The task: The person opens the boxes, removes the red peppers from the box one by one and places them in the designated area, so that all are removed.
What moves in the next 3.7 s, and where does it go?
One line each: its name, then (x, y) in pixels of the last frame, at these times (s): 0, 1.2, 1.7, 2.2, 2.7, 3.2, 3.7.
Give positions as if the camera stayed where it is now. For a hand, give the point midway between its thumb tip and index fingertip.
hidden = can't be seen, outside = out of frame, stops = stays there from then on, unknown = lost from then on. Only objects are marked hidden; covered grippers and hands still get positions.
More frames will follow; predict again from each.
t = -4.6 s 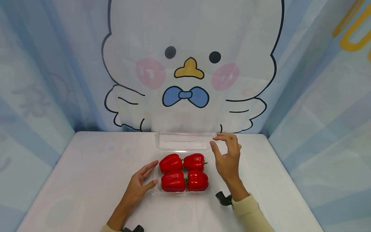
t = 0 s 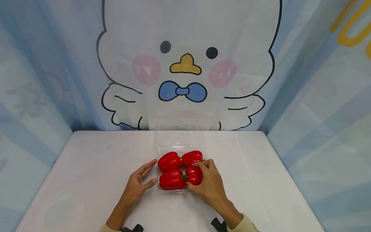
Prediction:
red bell pepper: hidden (214, 160) (221, 155) (222, 155) (221, 155) (221, 153) (224, 155)

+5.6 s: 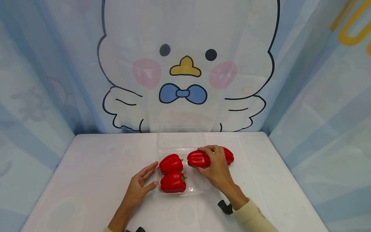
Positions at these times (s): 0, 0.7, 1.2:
red bell pepper: (199, 159) (211, 155) (218, 158)
right hand: (199, 159) (210, 155) (217, 157)

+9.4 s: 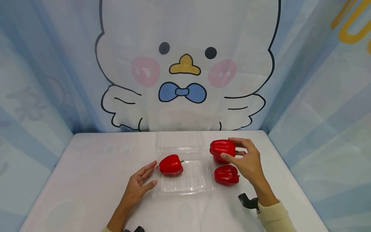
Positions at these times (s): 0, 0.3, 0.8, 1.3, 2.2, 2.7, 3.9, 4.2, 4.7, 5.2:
red bell pepper: (223, 150) (230, 148) (239, 146) (245, 149) (246, 153) (245, 151) stops
right hand: (227, 146) (234, 144) (243, 143) (249, 145) (249, 149) (250, 147) (223, 142) (208, 148) (188, 156) (177, 160)

